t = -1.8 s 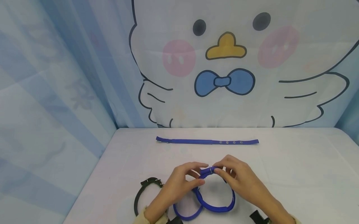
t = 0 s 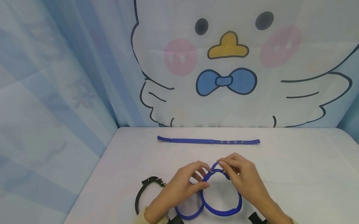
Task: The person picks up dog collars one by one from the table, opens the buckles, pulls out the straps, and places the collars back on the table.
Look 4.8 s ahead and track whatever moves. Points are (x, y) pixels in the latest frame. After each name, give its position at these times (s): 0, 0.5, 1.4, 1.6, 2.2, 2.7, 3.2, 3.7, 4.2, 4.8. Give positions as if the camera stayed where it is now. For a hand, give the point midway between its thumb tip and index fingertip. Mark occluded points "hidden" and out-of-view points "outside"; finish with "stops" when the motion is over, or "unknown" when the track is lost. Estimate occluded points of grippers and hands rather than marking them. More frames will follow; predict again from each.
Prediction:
blue dog collar: (222, 213) (223, 214) (221, 217) (223, 215) (207, 200) (209, 201) (211, 201) (211, 202) (211, 202) (214, 205)
left hand: (211, 176) (212, 178) (212, 183) (213, 187) (213, 175) (215, 177) (215, 177) (215, 177) stops

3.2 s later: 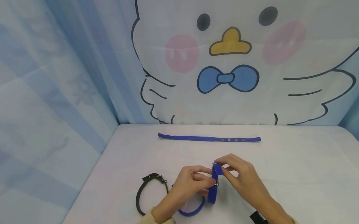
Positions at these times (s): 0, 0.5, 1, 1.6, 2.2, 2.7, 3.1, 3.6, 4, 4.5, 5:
blue dog collar: (212, 198) (212, 200) (212, 199) (214, 202) (209, 197) (215, 198) (216, 198) (220, 199) (220, 201) (220, 200) (219, 197)
left hand: (215, 175) (216, 174) (216, 173) (218, 174) (215, 170) (214, 173) (211, 170) (211, 169) (209, 168) (206, 168) (199, 163)
right hand: (218, 165) (219, 165) (221, 162) (220, 163) (221, 164) (219, 166) (217, 164) (222, 165) (224, 166) (227, 167) (235, 167)

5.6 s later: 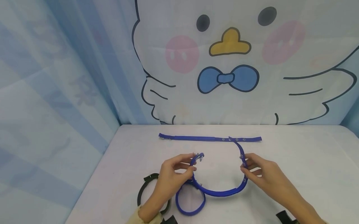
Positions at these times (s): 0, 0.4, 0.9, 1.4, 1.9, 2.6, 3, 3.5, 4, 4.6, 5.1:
blue dog collar: (220, 194) (224, 201) (226, 204) (226, 204) (225, 206) (217, 211) (217, 201) (216, 186) (214, 179) (214, 172) (214, 167)
left hand: (197, 161) (198, 161) (199, 162) (200, 161) (201, 160) (195, 155) (188, 153) (181, 151) (171, 147) (162, 143) (156, 143)
right hand: (240, 165) (244, 158) (227, 159) (203, 168) (198, 172) (197, 179) (200, 180) (208, 181) (217, 184) (225, 180) (236, 178)

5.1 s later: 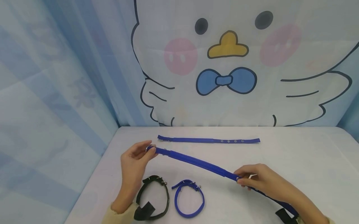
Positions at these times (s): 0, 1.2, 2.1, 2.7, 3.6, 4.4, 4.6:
blue dog collar: (213, 169) (203, 154) (206, 148) (209, 148) stops
left hand: (155, 145) (145, 144) (153, 142) (158, 140) (160, 143) (158, 140) (157, 138)
right hand: (234, 179) (263, 165) (263, 150) (258, 147) (257, 151) (259, 145) (258, 143)

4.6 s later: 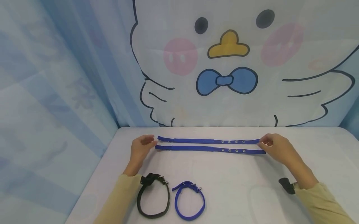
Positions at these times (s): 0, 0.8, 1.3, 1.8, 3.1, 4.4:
blue dog collar: (190, 218) (190, 218) (190, 218) (190, 218) (196, 211) (209, 209)
left hand: (157, 139) (168, 152) (178, 169) (183, 179) (188, 178) (204, 174)
right hand: (259, 144) (231, 159) (212, 175) (200, 187) (206, 183) (206, 172)

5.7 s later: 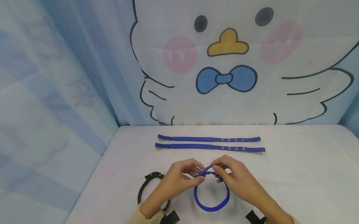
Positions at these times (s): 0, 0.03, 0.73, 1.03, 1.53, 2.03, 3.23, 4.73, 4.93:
blue dog collar: (211, 209) (211, 210) (208, 212) (210, 214) (211, 214) (215, 213) (214, 203) (211, 195) (211, 196)
left hand: (206, 173) (206, 173) (203, 177) (204, 178) (204, 177) (206, 181) (214, 176) (214, 173) (213, 172)
right hand: (212, 166) (212, 166) (206, 171) (207, 168) (209, 165) (211, 162) (210, 163) (215, 160) (215, 160)

